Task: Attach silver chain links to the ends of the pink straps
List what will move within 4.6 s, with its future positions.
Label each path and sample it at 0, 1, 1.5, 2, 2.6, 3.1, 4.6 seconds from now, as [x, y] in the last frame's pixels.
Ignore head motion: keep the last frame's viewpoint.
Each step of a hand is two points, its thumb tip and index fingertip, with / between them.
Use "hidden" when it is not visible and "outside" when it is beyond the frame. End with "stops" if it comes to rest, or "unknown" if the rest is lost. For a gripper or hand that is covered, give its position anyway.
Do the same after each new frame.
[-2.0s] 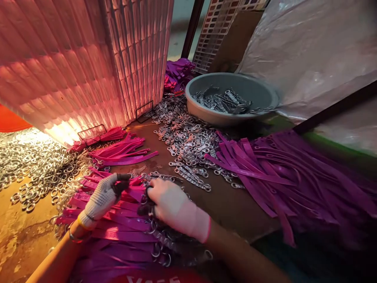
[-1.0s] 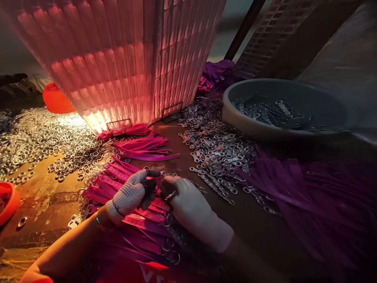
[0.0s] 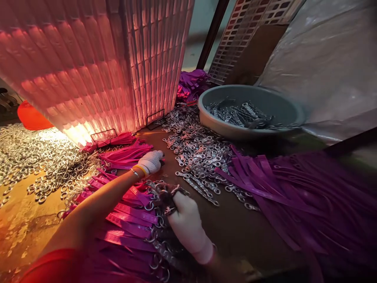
pink strap: [130, 160] [125, 172] [122, 172] [126, 195] [118, 213] hidden hidden
silver chain link: [160, 191] [144, 187] [141, 190] [162, 199] [159, 209] hidden hidden
silver chain link: hidden hidden hidden hidden [200, 189] [140, 197] [164, 194]
left hand: [163, 163]/[163, 161] [137, 203]/[138, 208] [135, 201]/[135, 209] [106, 186]/[104, 181] [129, 196]/[129, 180] [133, 201]/[128, 183] [148, 169]/[148, 167]
right hand: [167, 198]/[160, 199] [156, 203]/[150, 202] [152, 207]/[147, 207] [166, 203]/[163, 200] [202, 190]/[200, 189] [140, 209]/[131, 191] [167, 204]/[158, 204]

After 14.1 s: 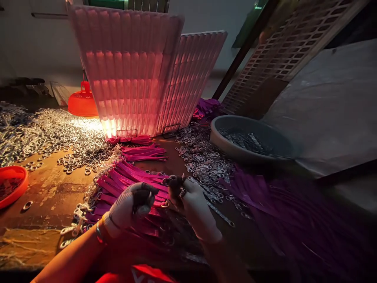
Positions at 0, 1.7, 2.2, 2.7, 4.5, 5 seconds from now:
pink strap: hidden hidden [140, 153] [140, 153] [142, 195] [144, 192]
silver chain link: [169, 182] hidden [175, 188] [170, 176] [179, 214] [182, 218]
left hand: [151, 196]/[157, 195] [159, 195]/[168, 189] [170, 155]/[167, 154] [168, 160]/[167, 162] [116, 169]/[118, 173] [131, 181]/[136, 180]
right hand: [169, 183]/[171, 189] [156, 194]/[157, 197] [188, 196]/[181, 195] [186, 188]/[175, 181] [181, 211]/[176, 204] [203, 183]/[200, 183]

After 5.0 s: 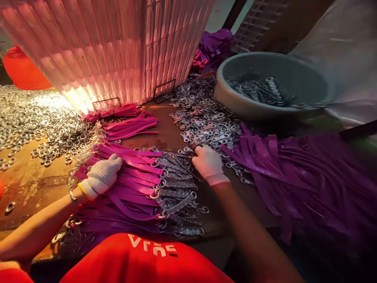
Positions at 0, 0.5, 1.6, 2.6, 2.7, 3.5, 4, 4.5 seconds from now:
pink strap: hidden hidden [124, 132] [115, 161] [112, 161] [113, 167] [122, 175] [125, 194]
silver chain link: [187, 151] [159, 169] [176, 160] [148, 170] [148, 169] [148, 176] [168, 181] [180, 184]
left hand: [114, 169]/[121, 166] [131, 178]/[127, 179] [159, 134]/[159, 135] [136, 184]/[137, 187] [135, 180]/[133, 188] [134, 189]/[135, 195] [91, 162]/[96, 158] [120, 172]/[132, 176]
right hand: [198, 155]/[194, 154] [169, 177]/[152, 163] [182, 167]/[175, 169] [155, 183]/[148, 182] [154, 185]/[148, 182] [153, 192]/[150, 190] [165, 189]/[166, 184] [205, 178]/[202, 179]

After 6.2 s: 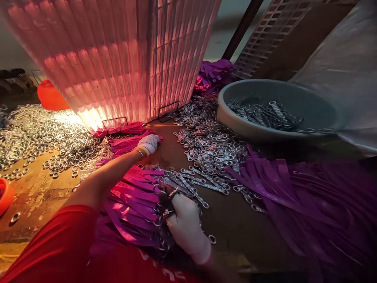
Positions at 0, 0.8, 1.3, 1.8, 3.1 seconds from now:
pink strap: [127, 146] [120, 167] [119, 174] [129, 192] hidden
silver chain link: [161, 190] [154, 176] [150, 188] [167, 205] hidden
left hand: [162, 143]/[160, 142] [145, 183]/[139, 193] [141, 197]/[138, 206] unknown
right hand: [169, 203]/[159, 198] [162, 194]/[156, 193] [159, 205]/[154, 200] [168, 215]/[166, 212] [143, 218]/[135, 208]

